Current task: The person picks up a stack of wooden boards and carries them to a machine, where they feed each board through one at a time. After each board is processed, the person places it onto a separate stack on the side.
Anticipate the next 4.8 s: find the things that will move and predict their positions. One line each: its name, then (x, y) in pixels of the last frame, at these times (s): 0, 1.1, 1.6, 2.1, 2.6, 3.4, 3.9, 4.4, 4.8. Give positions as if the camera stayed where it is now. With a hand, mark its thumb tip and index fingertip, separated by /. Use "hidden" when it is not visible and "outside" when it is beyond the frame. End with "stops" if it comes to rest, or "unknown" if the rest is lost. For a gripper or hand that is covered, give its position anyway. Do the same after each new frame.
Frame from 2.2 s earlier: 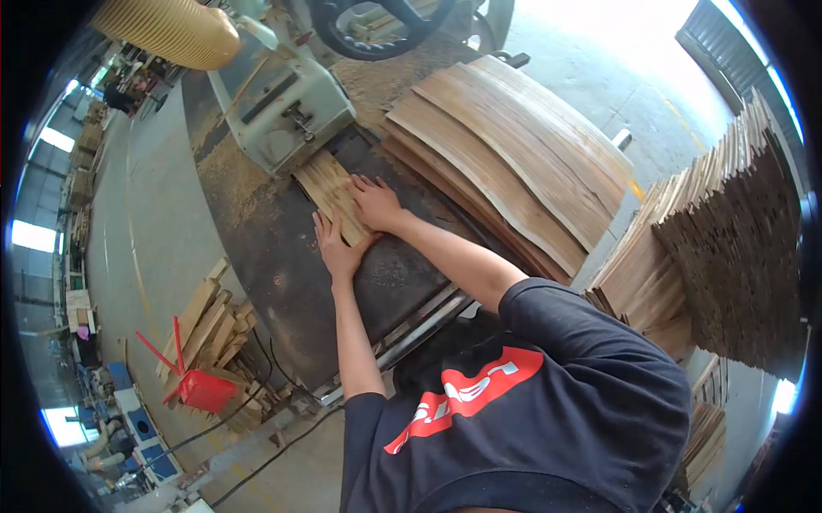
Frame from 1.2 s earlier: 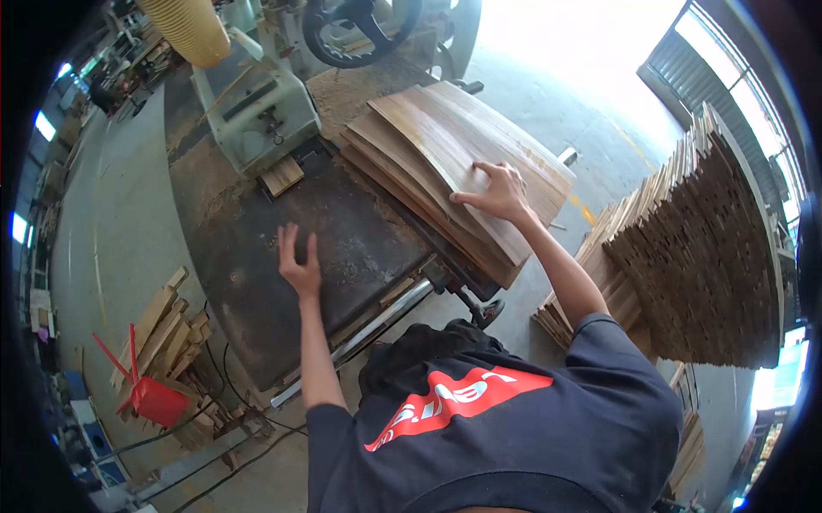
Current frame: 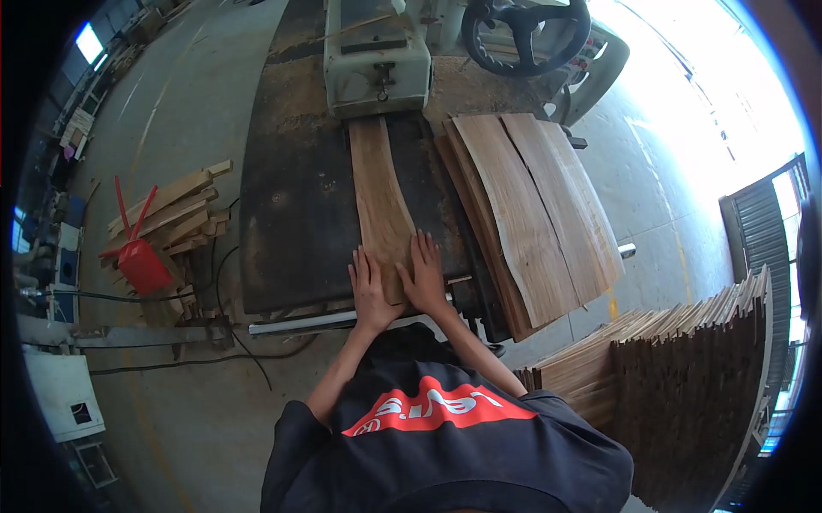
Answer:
narrow wavy-edged wooden board: (381, 209) (373, 160) (377, 148) (375, 131) hidden hidden hidden hidden hidden
wide split board with a knot: (537, 212) (537, 212) (537, 212) (538, 214) (531, 214) (584, 227) (392, 258) (360, 238) (357, 221)
left hand: (409, 299)/(368, 249) (388, 219)/(359, 174) (384, 194)/(356, 160) (375, 191)/(353, 169) (374, 204)/(359, 183) (452, 363)/(444, 281) (403, 385)/(340, 289) (376, 343)/(331, 277) (379, 324)/(336, 266)
right hand: (402, 262)/(417, 232) (391, 176)/(404, 157) (467, 213)/(501, 180) (482, 251)/(527, 210) (497, 261)/(512, 225) (649, 219)/(641, 207) (458, 249)/(450, 237) (411, 254)/(415, 236) (394, 266)/(415, 237)

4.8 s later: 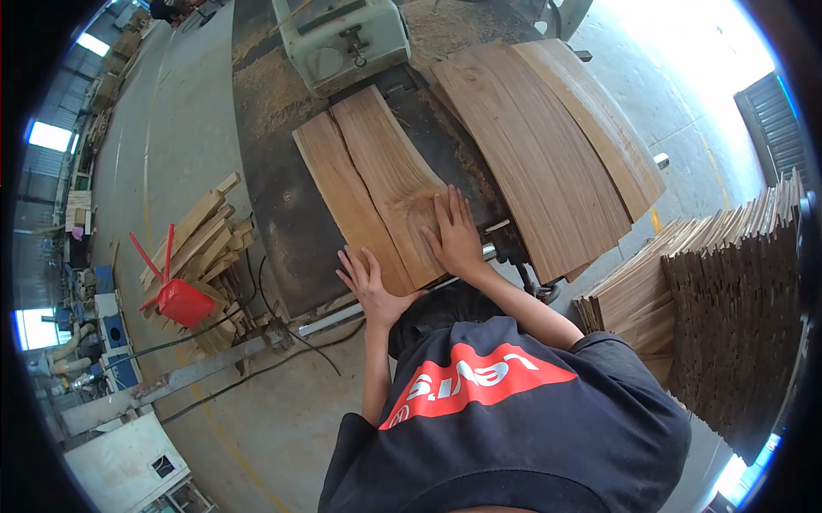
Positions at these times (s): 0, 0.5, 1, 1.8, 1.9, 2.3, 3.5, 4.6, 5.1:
wide split board with a knot: (375, 192) (360, 165) (348, 139) (349, 122) (346, 119) (337, 108) (337, 108) hidden hidden
brown straight-grained board: (530, 154) (530, 154) (530, 154) (530, 154) (537, 148) (531, 153) (367, 207) (362, 160) (352, 128)
right hand: (425, 229)/(438, 193) (408, 188)/(419, 158) (392, 156)/(403, 130) (453, 172)/(483, 113) (498, 185)/(542, 125) (504, 208)/(552, 146) (420, 251)/(420, 216) (402, 198)/(407, 169) (387, 153)/(389, 130)

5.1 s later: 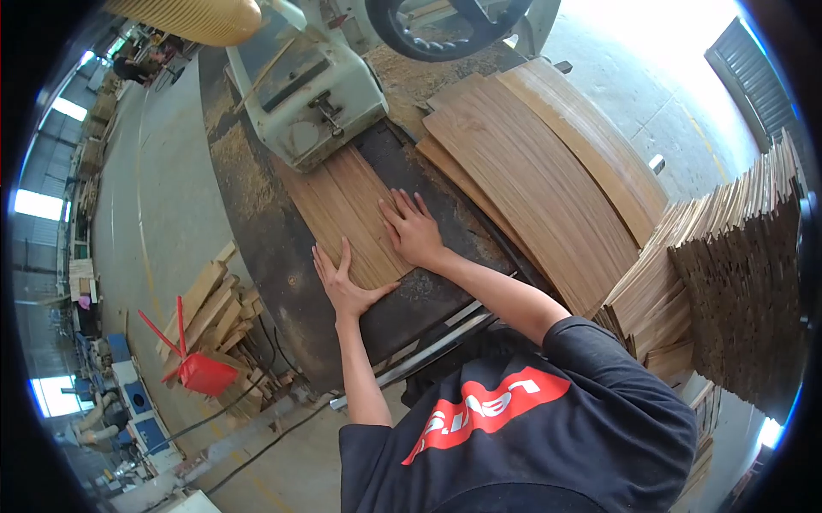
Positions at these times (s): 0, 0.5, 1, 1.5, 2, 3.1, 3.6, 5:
brown straight-grained board: (344, 213) (351, 218) (323, 211) (323, 211) (323, 211) hidden hidden hidden
reddish-brown wooden board: (534, 186) (534, 186) (530, 169) (528, 185) (441, 240) (395, 269) (376, 263) (335, 205)
left hand: (394, 282)/(344, 236) (381, 270)/(330, 252) (380, 268)/(337, 254) (377, 268)/(336, 253) (491, 351)/(430, 307) (467, 361)/(424, 317) (443, 359)/(401, 312) (381, 263)/(341, 216)
right hand: (384, 224)/(382, 199) (432, 227)/(441, 177) (517, 239)/(552, 155) (508, 250)/(539, 161) (439, 286)/(458, 218) (476, 304)/(471, 275) (424, 317)/(422, 283) (361, 210)/(356, 187)

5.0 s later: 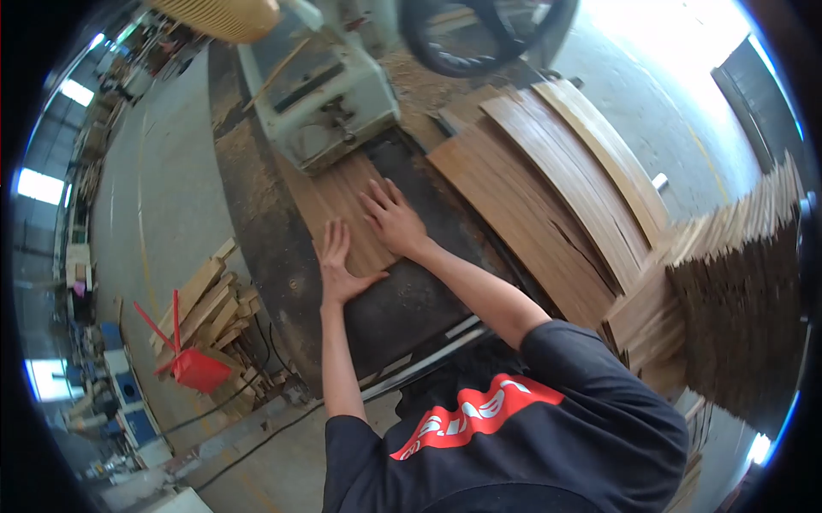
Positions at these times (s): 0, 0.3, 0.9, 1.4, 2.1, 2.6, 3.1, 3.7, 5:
reddish-brown wooden board: (342, 212) (348, 204) (328, 179) (328, 179) (328, 179) (328, 179) hidden hidden hidden
light yellowish wooden board: (609, 154) (609, 154) (606, 148) (605, 159) (556, 208) (340, 333) (393, 326) (401, 297) (352, 222)
left hand: (385, 273)/(347, 223) (370, 250)/(342, 221) (347, 238)/(320, 220) (344, 236)/(316, 218) (354, 272)/(329, 257) (268, 420)/(272, 371) (367, 409)/(355, 375) (452, 381)/(386, 350) (416, 298)/(362, 254)
right hand: (367, 218)/(364, 194) (410, 219)/(406, 190) (616, 190)/(630, 149) (622, 163)/(637, 159) (603, 170)/(604, 171) (366, 349)/(348, 335) (441, 279)/(442, 266) (447, 334)/(459, 281) (396, 248)/(402, 220)

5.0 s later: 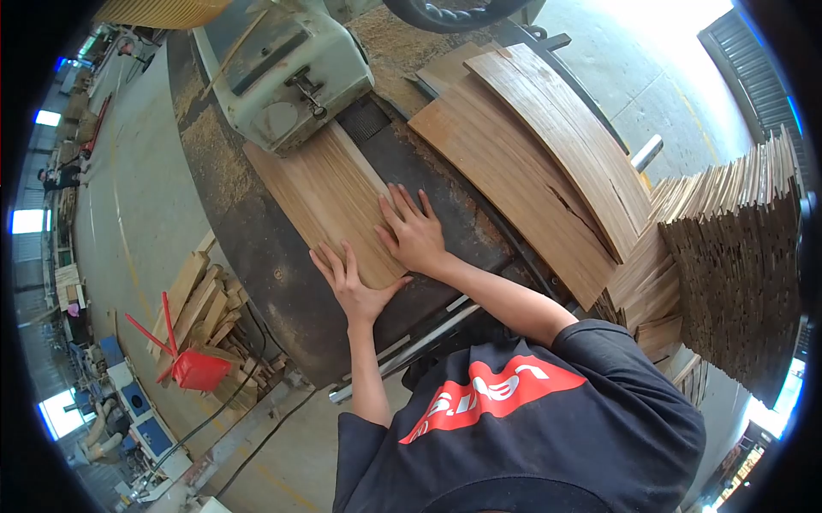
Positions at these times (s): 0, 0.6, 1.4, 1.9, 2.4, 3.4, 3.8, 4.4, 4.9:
light yellowish wooden board: (329, 205) (320, 188) (289, 180) (289, 180) hidden hidden hidden hidden hidden
brown board with a thin crack: (572, 141) (572, 141) (558, 86) (604, 139) (426, 306) (411, 346) (413, 349) (399, 332) (377, 279)
left hand: (407, 278)/(344, 239) (377, 239)/(324, 216) (355, 230)/(323, 220) (422, 307)/(381, 282) (486, 391)/(397, 364) (487, 393)/(405, 414) (491, 392)/(410, 404) (470, 385)/(397, 386) (433, 351)/(370, 336)
right hand: (380, 228)/(383, 196) (377, 195)/(378, 156) (614, 157)/(613, 149) (679, 146)/(670, 135) (450, 292)/(440, 250) (449, 291)/(427, 267) (450, 299)/(431, 274) (453, 320)/(442, 292) (440, 300)/(434, 272)

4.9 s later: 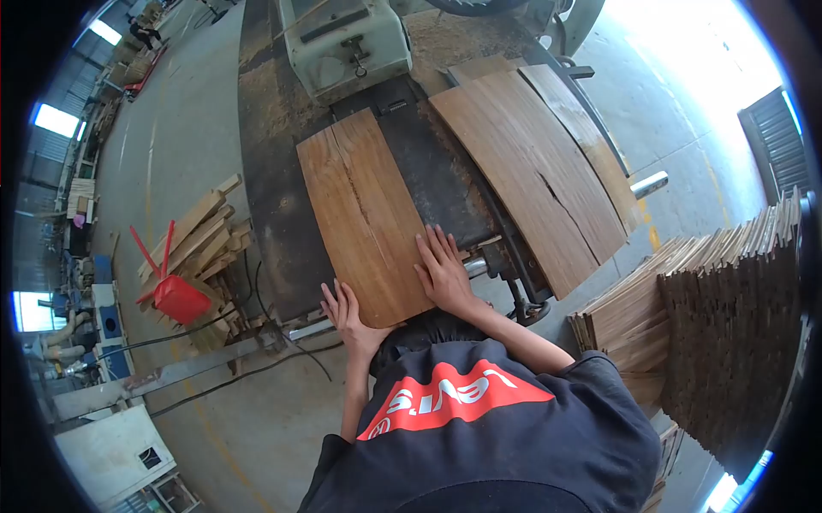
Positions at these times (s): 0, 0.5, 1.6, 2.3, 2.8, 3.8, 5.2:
brown board with a thin crack: (366, 218) (357, 181) (349, 134) (328, 122) (328, 122) (328, 122) hidden
brown board with a dark split: (533, 173) (533, 173) (533, 173) (532, 165) (477, 190) (364, 207) (339, 138)
left hand: (402, 319)/(345, 280) (397, 286)/(337, 242) (359, 192)/(308, 166) (375, 215)/(330, 198) (483, 335)/(408, 245) (398, 304)/(338, 260) (366, 200)/(316, 171)
right hand: (420, 266)/(420, 235) (412, 223)/(412, 196) (429, 179)/(442, 137) (524, 212)/(538, 184) (543, 171)/(531, 175) (413, 250)/(417, 217) (378, 147)/(386, 124)

